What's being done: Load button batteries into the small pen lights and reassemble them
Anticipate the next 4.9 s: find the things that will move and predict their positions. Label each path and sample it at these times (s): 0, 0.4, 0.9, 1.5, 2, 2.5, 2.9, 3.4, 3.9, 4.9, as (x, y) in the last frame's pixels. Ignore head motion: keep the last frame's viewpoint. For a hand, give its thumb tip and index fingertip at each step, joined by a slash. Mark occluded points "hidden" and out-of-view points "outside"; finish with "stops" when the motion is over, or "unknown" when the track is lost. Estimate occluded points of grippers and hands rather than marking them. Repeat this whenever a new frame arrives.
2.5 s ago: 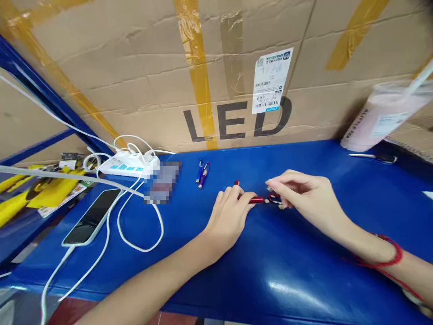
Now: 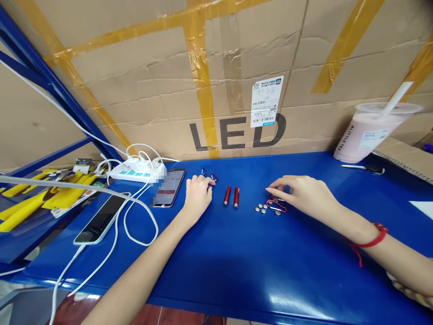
purple pen light: (210, 181) (223, 186) (245, 218) (239, 212) (235, 208) hidden hidden hidden (251, 208) (259, 213)
purple carabiner clip: (214, 178) (230, 180) (253, 203) (250, 200) (254, 204) (252, 207) (255, 209) (259, 198) (260, 196) (262, 194)
silver end cap with ring: hidden hidden (249, 203) (245, 205) (242, 207) hidden hidden hidden (258, 204) (262, 204)
left hand: (210, 186)/(215, 185) (225, 188)/(232, 174) (250, 204)/(256, 196) (247, 197)/(246, 214) (252, 204)/(244, 214) (248, 201)/(244, 220) (249, 204)/(245, 223) (252, 203)/(253, 219) (257, 207)/(258, 221) (264, 210)/(264, 223)
right hand: (269, 189)/(271, 190) (258, 198)/(256, 184) (253, 213)/(245, 200) (262, 206)/(250, 201) (260, 204)/(253, 204) (257, 216)/(247, 202) (258, 215)/(251, 210) (264, 204)/(256, 198) (265, 202)/(256, 192) (268, 199)/(255, 191)

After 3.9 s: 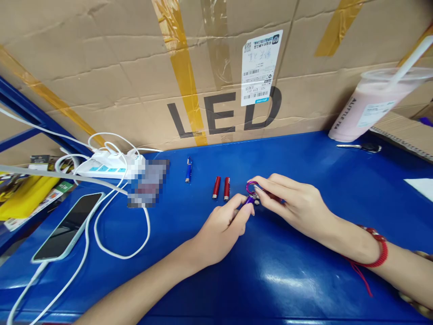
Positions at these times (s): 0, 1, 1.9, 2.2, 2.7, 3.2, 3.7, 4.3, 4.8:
purple pen light: (244, 205) (252, 212) (252, 205) (250, 198) (260, 213) (243, 198) (245, 206) (244, 202) (242, 202)
purple carabiner clip: (253, 189) (255, 187) (258, 186) (263, 185) (260, 183) (262, 185) (252, 185) stops
silver end cap with ring: (251, 198) (256, 198) (256, 196) (256, 190) (270, 206) (246, 190) (251, 198) (258, 178) (250, 191)
left hand: (250, 202)/(251, 217) (259, 205)/(259, 221) (257, 206)/(256, 221) (253, 201)/(259, 209) (266, 215)/(276, 221) (250, 198)/(251, 208) (250, 207)/(253, 213) (247, 203)/(248, 198) (242, 204)/(245, 197)
right hand: (260, 195)/(249, 183) (263, 193)/(248, 183) (262, 191)/(247, 184) (268, 192)/(252, 180) (268, 186)/(250, 176) (264, 178)/(257, 177) (251, 197)/(249, 203) (261, 179)/(256, 182) (255, 191)/(251, 192)

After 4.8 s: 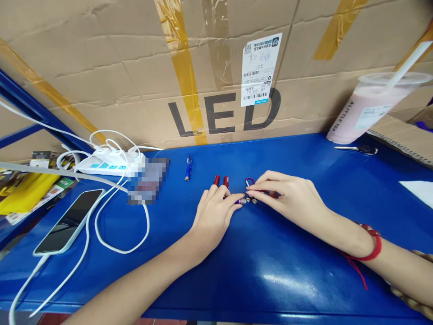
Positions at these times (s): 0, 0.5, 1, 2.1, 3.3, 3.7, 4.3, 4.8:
purple pen light: (240, 201) (239, 198) (236, 200) (226, 204) hidden hidden hidden hidden
blue pen light: (188, 171) (188, 171) (188, 171) (188, 171) hidden (248, 192) (246, 195) (242, 194)
blue carabiner clip: (189, 161) (189, 161) (189, 161) hidden hidden (269, 192) (269, 194) (261, 193)
silver end cap with ring: (248, 190) (260, 178) (267, 182) hidden hidden hidden hidden hidden
left hand: (240, 203)/(243, 196) (236, 200)/(242, 189) (233, 195)/(232, 182) (236, 189)/(228, 183) (267, 180)/(268, 184) (268, 181)/(259, 191) (268, 189)/(262, 186) (264, 186)/(254, 196)
right hand: (253, 190)/(248, 191) (261, 176)/(261, 177) (277, 188)/(277, 192) (280, 176)/(271, 178) (261, 194)/(247, 169) (278, 190)/(255, 177) (282, 195)/(261, 172) (268, 201)/(251, 183)

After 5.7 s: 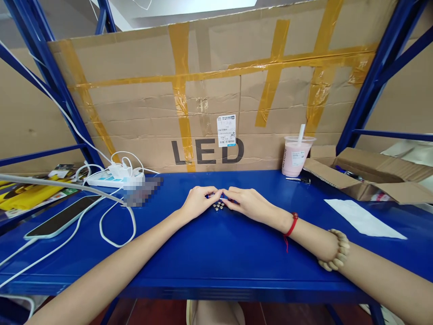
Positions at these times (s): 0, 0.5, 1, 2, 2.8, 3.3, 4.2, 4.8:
blue pen light: (210, 195) (210, 194) (222, 189) (212, 189) (218, 193) (219, 193) (216, 192) (218, 195)
blue carabiner clip: (223, 188) (227, 184) (231, 179) (238, 188) hidden hidden hidden hidden
left hand: (221, 192)/(217, 203) (222, 190)/(217, 201) (224, 184)/(225, 194) (221, 185)/(217, 187) (226, 191)/(222, 193) (226, 192)/(228, 191) (222, 193)/(220, 192) (220, 195)/(222, 194)
right hand: (224, 201)/(225, 201) (224, 198)/(227, 200) (232, 183)/(228, 179) (236, 188)/(235, 185) (233, 181)/(233, 191) (227, 184)/(224, 182) (231, 180)/(231, 182) (229, 184)/(228, 186)

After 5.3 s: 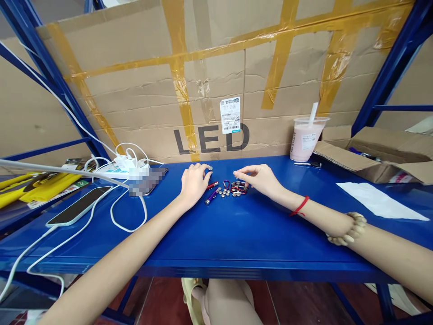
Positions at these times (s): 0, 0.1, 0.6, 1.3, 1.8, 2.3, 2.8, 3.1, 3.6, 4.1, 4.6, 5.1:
purple pen light: (212, 198) (212, 198) (212, 198) (211, 200) (211, 199) (210, 193) (209, 187) (209, 183) (212, 178) (216, 172) (218, 175) (217, 175)
left hand: (210, 172)/(210, 170) (208, 169)/(206, 169) (200, 176)/(196, 177) (224, 185)/(214, 177) (221, 185)/(215, 180) (221, 185)/(215, 179) (216, 183)/(211, 178) (217, 185)/(211, 174) (213, 186)/(207, 186) (222, 173)/(218, 174) (224, 175)/(219, 179) (223, 173)/(219, 181)
right hand: (234, 173)/(234, 177) (234, 175)/(234, 178) (236, 174)/(237, 177) (236, 184)/(236, 185) (236, 187)/(235, 187) (238, 177)/(235, 178) (251, 173)/(249, 176) (241, 176)/(240, 178) (234, 195)/(233, 194) (234, 192)/(236, 191) stops

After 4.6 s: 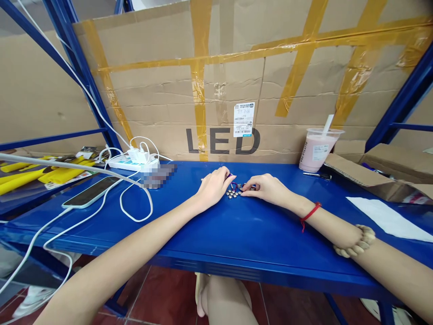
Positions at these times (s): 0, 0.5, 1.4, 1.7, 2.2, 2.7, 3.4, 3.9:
purple pen light: (228, 176) (227, 176) (227, 177) (228, 179) (232, 181) stops
left hand: (234, 176)/(229, 180) (233, 175)/(228, 181) (234, 176)/(227, 183) (237, 179)/(229, 183) (242, 184)/(238, 186) (246, 186)/(241, 189) (238, 180)/(245, 180) (237, 182)/(244, 183)
right hand: (241, 194)/(243, 193) (241, 191)/(242, 193) (241, 194)/(247, 196) (241, 192)/(248, 196) (245, 177)/(246, 179) (242, 181)/(243, 182) (241, 183)/(241, 177) (241, 184)/(241, 184)

